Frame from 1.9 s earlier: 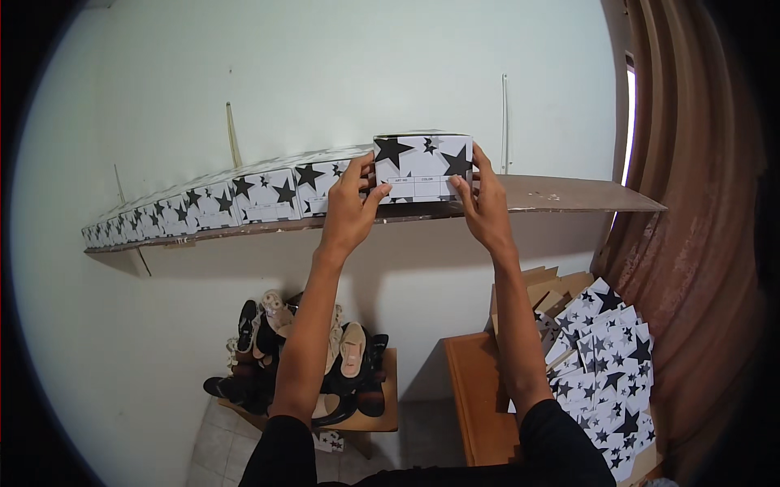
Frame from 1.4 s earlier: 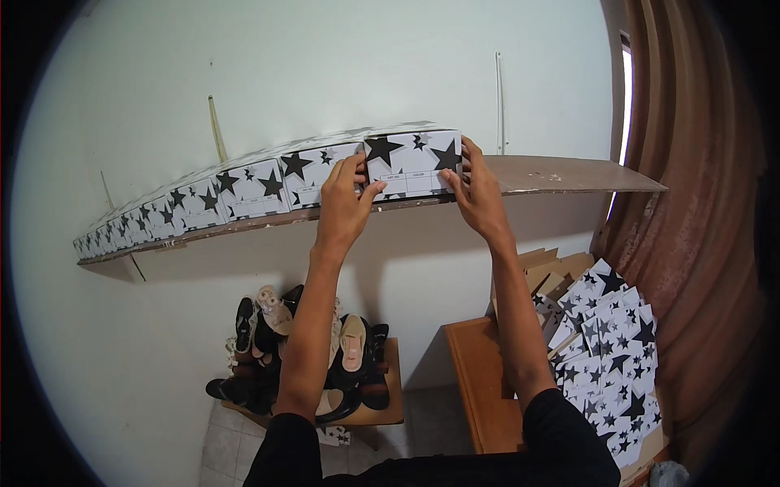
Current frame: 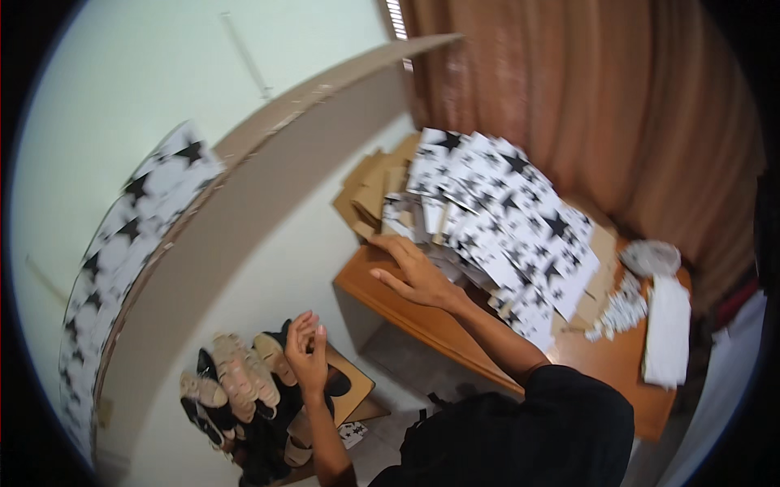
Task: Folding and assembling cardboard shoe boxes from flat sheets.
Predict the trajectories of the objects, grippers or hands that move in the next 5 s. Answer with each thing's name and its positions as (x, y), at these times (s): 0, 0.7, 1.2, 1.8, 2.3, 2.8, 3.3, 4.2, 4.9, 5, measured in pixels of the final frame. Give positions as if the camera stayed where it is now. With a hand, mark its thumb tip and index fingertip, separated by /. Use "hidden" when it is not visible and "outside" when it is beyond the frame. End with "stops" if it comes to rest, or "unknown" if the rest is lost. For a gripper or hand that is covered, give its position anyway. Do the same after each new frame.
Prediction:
star-patterned foldable shoe box sheet: (518, 231) (518, 231) (532, 247) (543, 250) (592, 235) (651, 250) (639, 335) (639, 407) (632, 375) (627, 373)
left hand: (319, 328)/(309, 316) (497, 334)/(495, 328) (524, 296)/(518, 287) (534, 278)/(526, 279) (564, 259)/(566, 254) (577, 274)/(567, 267) (639, 365)/(633, 344) (623, 392)/(634, 376) (614, 364)/(620, 341) (611, 364)/(616, 337)
right hand: (376, 274)/(376, 243) (557, 336)/(565, 323) (572, 302)/(576, 292) (557, 296)/(569, 284) (605, 293)/(606, 292) (654, 308)/(658, 307) (636, 385)/(647, 368) (678, 416)/(675, 414) (669, 368)/(672, 360) (662, 366)/(666, 357)

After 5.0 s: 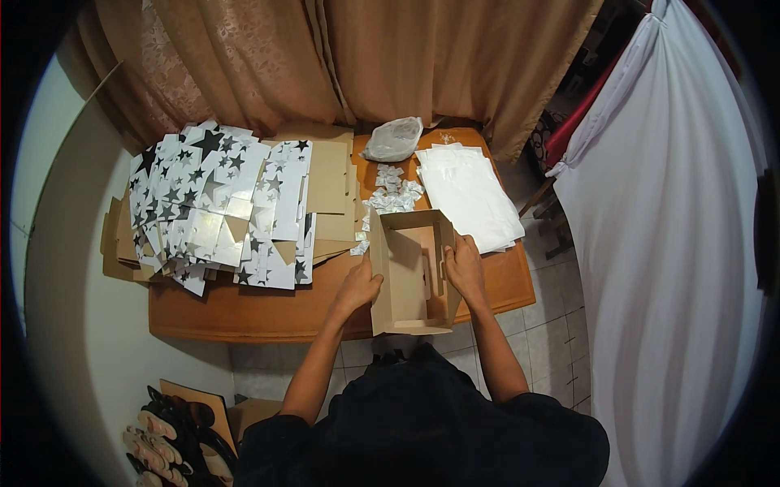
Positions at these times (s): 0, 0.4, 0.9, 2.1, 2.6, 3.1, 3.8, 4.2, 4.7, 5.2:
left hand: (377, 276)/(370, 244) (387, 284)/(372, 253) (410, 288)/(379, 250) (431, 328)/(409, 273) (417, 293)/(402, 262) (414, 291)/(407, 266) (415, 286)/(413, 267) (398, 288)/(401, 272) (399, 287)/(404, 272) (408, 292)/(414, 282)
right hand: (449, 248)/(451, 234) (433, 252)/(436, 235) (430, 246)/(427, 213) (418, 242)/(421, 211) (412, 274)/(425, 237) (417, 278)/(424, 244) (427, 296)/(427, 270) (424, 302)/(418, 277) (439, 339)/(430, 321) (425, 293)/(429, 288)

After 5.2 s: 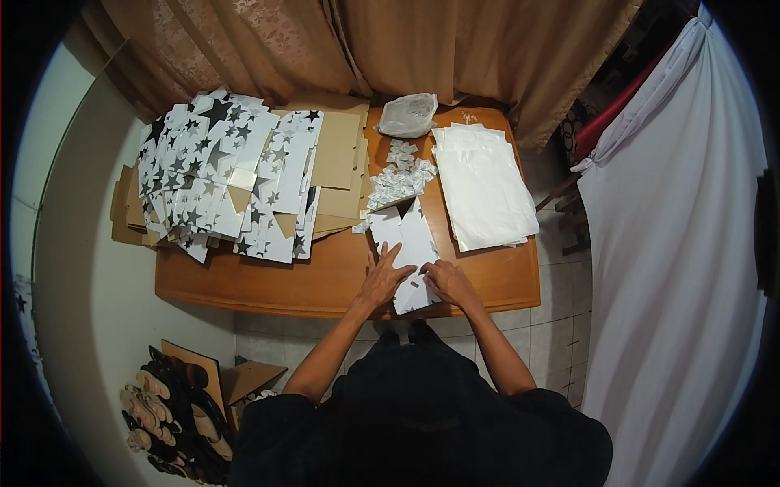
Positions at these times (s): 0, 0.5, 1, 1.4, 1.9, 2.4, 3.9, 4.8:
left hand: (406, 278)/(413, 268) (407, 276)/(413, 269) (408, 276)/(412, 270) (408, 278)/(413, 268) (394, 258)/(403, 240) (396, 258)/(405, 245) (394, 255)/(394, 233) (393, 213)/(374, 197)
right hand: (423, 281)/(429, 276) (423, 282)/(431, 273) (425, 279)/(440, 251) (426, 280)/(437, 254) (414, 217)/(415, 196) (411, 223)/(398, 222) (429, 242)/(441, 226) (452, 259)/(458, 277)

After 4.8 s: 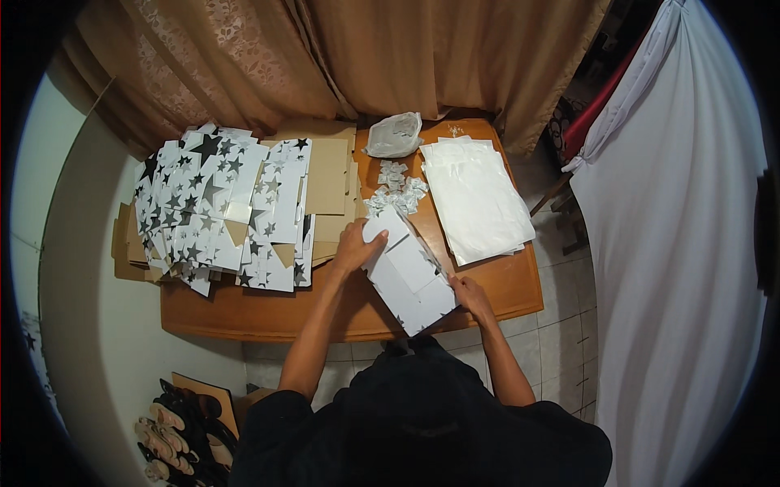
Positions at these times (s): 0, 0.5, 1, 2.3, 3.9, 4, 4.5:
star-patterned foldable shoe box sheet: (406, 272) (398, 228) (399, 244) (391, 261) (388, 253) stops
left hand: (386, 235)/(366, 221) (343, 239)/(328, 226) (361, 277)/(346, 264) (363, 305)/(347, 281) (402, 269)/(388, 247) (430, 263)/(422, 247) (457, 248)/(446, 239)
right hand: (449, 274)/(457, 290) (445, 254)/(487, 219) (442, 277)/(463, 247) (437, 292)/(445, 269) (471, 263)/(481, 249) (483, 259)/(492, 245) (505, 241)/(509, 230)

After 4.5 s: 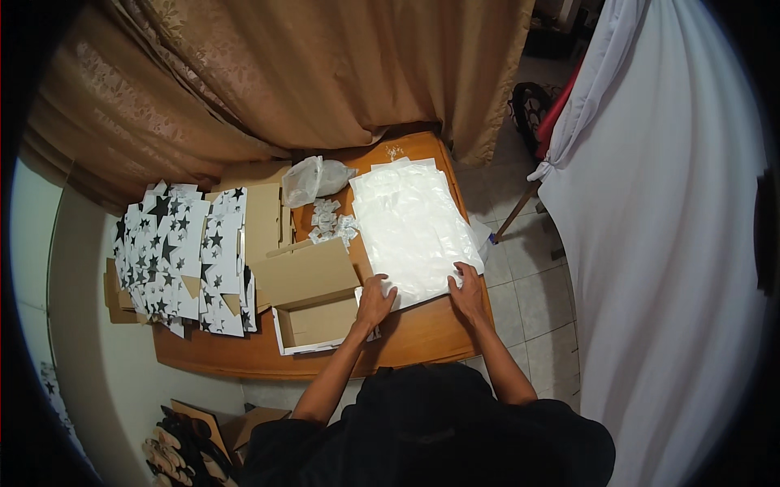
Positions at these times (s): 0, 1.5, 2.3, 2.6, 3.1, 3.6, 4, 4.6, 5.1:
white tissue paper sheet: (416, 234) (397, 270) (303, 333) (314, 334) (323, 323) (323, 320) (322, 316) (312, 321) (326, 316)
left hand: (394, 290)/(385, 278) (332, 237)/(284, 209) (254, 317)/(260, 313) (268, 324)/(273, 321) (283, 323)/(283, 325) (284, 322)/(282, 326) (282, 317)/(280, 321) (300, 330)/(295, 319) (326, 337)/(317, 310)
right hand: (451, 278)/(457, 264) (451, 273)/(441, 270) (356, 323)/(371, 302) (368, 322)/(373, 310) (377, 292)/(385, 284) (378, 289)/(385, 285) (379, 282)/(385, 279) (344, 313)/(344, 300) (351, 325)/(343, 300)

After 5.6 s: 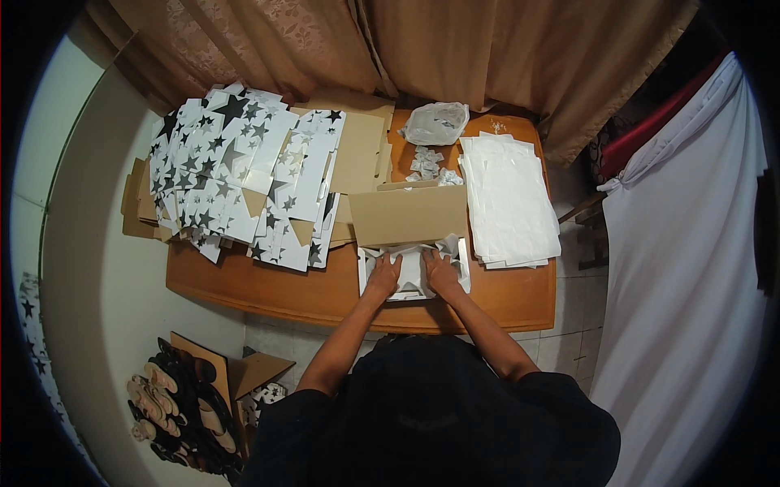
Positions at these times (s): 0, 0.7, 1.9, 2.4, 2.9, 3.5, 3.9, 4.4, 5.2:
star-patterned foldable shoe box sheet: (412, 243) (412, 243) (412, 243) (412, 243) (412, 243) (413, 239) (404, 255) (358, 278) (357, 278)
white tissue paper sheet: (412, 270) (411, 274) (414, 277) (411, 278) (411, 279) (411, 275) (406, 275) (375, 289) (386, 290)
left hand: (396, 286)/(399, 257) (384, 284)/(398, 259) (393, 285)/(390, 274) (384, 282)/(392, 264) (382, 285)/(393, 259) (378, 263)/(373, 259) (364, 279)/(357, 273) (335, 296)/(327, 293) (396, 260)/(389, 252)
right hand: (429, 270)/(425, 254) (431, 275)/(427, 258) (432, 283)/(435, 276) (432, 273)/(427, 256) (432, 277)/(427, 257) (451, 260)/(454, 248) (457, 264)/(461, 253) (424, 271)/(425, 254) (445, 261)/(450, 250)

